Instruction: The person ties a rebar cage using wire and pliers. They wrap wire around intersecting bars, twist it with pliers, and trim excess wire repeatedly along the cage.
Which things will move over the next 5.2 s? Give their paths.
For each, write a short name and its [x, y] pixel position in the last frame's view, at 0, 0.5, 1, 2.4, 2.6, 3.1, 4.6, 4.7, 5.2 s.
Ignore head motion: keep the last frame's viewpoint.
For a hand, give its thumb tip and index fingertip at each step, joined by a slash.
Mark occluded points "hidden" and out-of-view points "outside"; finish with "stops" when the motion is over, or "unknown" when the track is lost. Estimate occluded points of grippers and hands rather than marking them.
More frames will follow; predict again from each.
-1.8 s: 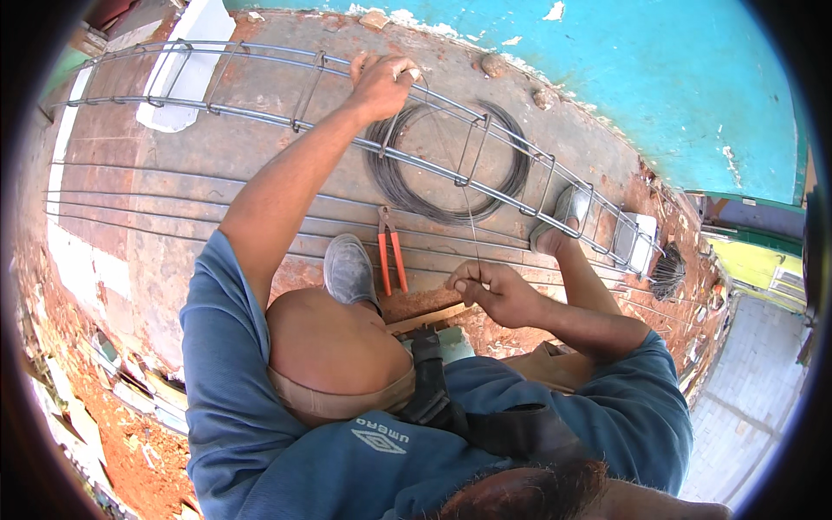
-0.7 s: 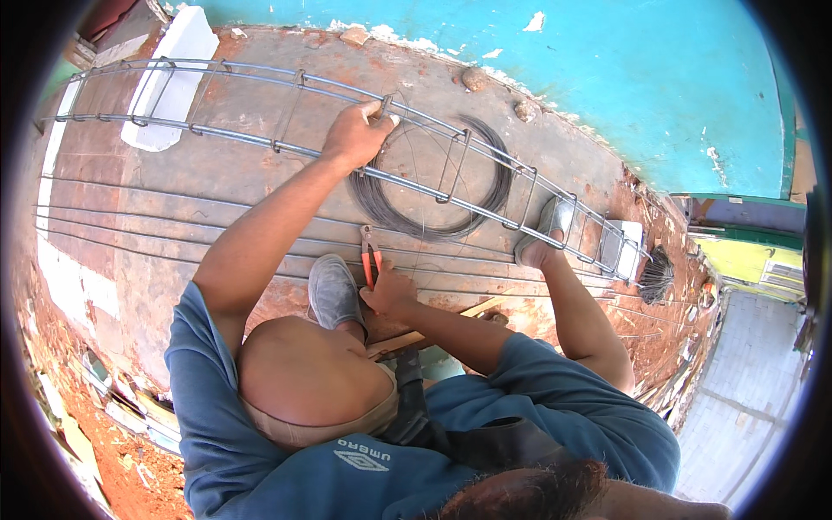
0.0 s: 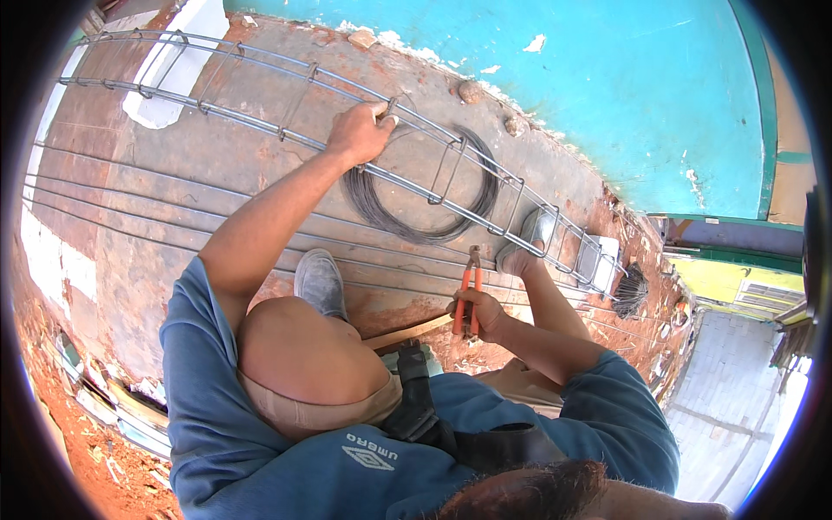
orange-handled pliers: [469, 290] [584, 223] [689, 177] [441, 76] [441, 76] [439, 69] [446, 83] [448, 82] [478, 175]
thin strand of tie wire: [402, 104] [401, 99] [445, 75] [351, 38] [351, 29] [328, 31] [330, 38] [332, 37] [287, 6]
left hand: [392, 119]/[384, 107] [394, 120]/[381, 110] [440, 74]/[429, 90] outside/[310, 10] outside outside [278, 3]/[295, 7] [280, 4]/[296, 8] [302, 13]/[308, 36]
right hand: [461, 290]/[456, 299] [581, 228]/[573, 223] [692, 169]/[685, 155] [483, 71]/[453, 50] [474, 83]/[476, 63] [474, 72]/[455, 44] [466, 85]/[478, 69] [467, 85]/[480, 70] [483, 196]/[471, 195]

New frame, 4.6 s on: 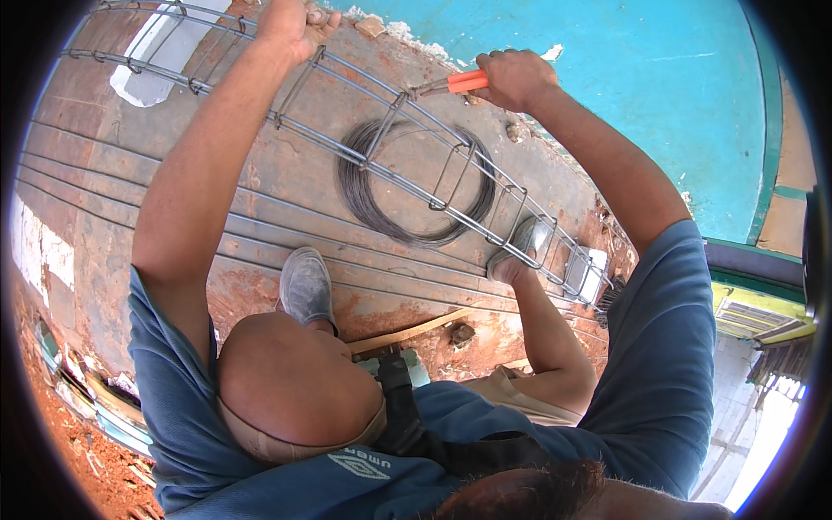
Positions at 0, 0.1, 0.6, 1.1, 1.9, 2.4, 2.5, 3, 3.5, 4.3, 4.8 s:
orange-handled pliers: [459, 83] [460, 83] [484, 184] [513, 261] [423, 309] [411, 302] stops
thin strand of tie wire: [342, 22] [344, 22] outside outside hidden [616, 59] [638, 150] [533, 292] [572, 320] [565, 336] [427, 229]
left hand: outside outside outside/[322, 17] outside/[360, 18] unknown
right hand: [480, 88]/[493, 73] [480, 88]/[495, 74] [489, 206]/[475, 203] [502, 297]/[488, 263] [444, 319]/[429, 303] [651, 222]/[629, 210] [681, 231]/[674, 224] [618, 304]/[593, 303] [585, 319]/[547, 339] [560, 337]/[548, 322] [430, 259]/[416, 254]

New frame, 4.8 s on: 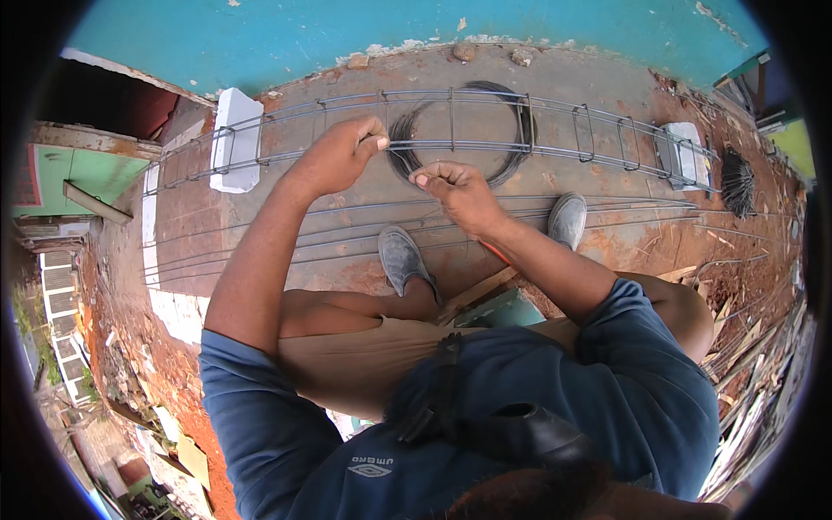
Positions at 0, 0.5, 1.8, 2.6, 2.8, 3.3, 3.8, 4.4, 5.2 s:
thin strand of tie wire: [400, 159] [443, 150] [451, 132] [475, 127] [506, 109] [467, 156] [458, 161] [450, 157] [452, 152]
left hand: [386, 139]/[378, 140] [435, 129]/[426, 136] [453, 141]/[442, 144] [458, 146]/[446, 148] [457, 147]/[445, 148] [458, 146]/[446, 144] [456, 146]/[446, 145] [446, 154]/[450, 147] [454, 147]/[459, 143]
right hand: [422, 179]/[416, 181] [451, 167]/[453, 175] [459, 143]/[466, 140] [512, 124]/[509, 124] [577, 79]/[568, 75] [484, 189]/[476, 169] [467, 183]/[466, 172] [452, 164]/[447, 160] [448, 160]/[444, 163]

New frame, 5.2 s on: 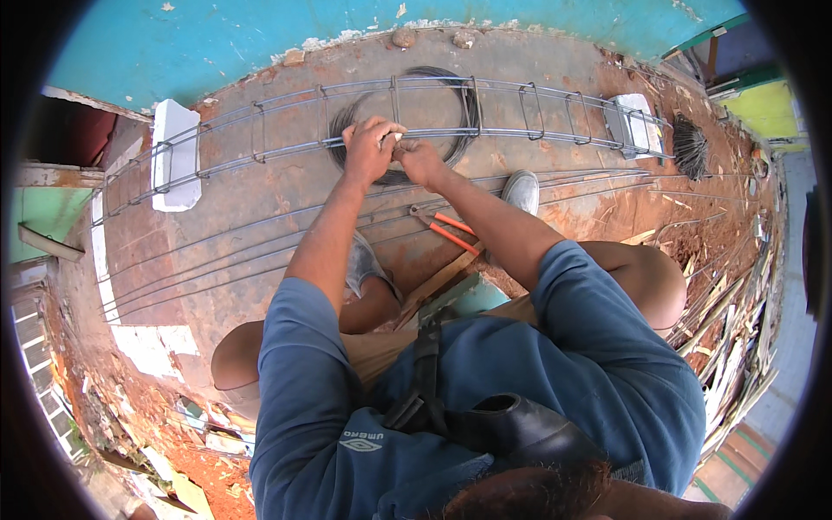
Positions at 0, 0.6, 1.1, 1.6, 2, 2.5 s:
orange-handled pliers: [445, 226] [445, 226] [437, 225] [423, 190] [432, 181] [435, 174]
thin strand of tie wire: [395, 143] [368, 195] [385, 150] [388, 151] [391, 147] [395, 142]
left hand: [396, 138]/[401, 133] [389, 141]/[381, 146] [387, 152]/[381, 151] [383, 145]/[389, 145] stops
right hand: [391, 152]/[388, 156] [344, 290]/[335, 280] [448, 235]/[450, 217] [417, 201]/[415, 203] [428, 186]/[425, 181] [431, 179]/[431, 174]

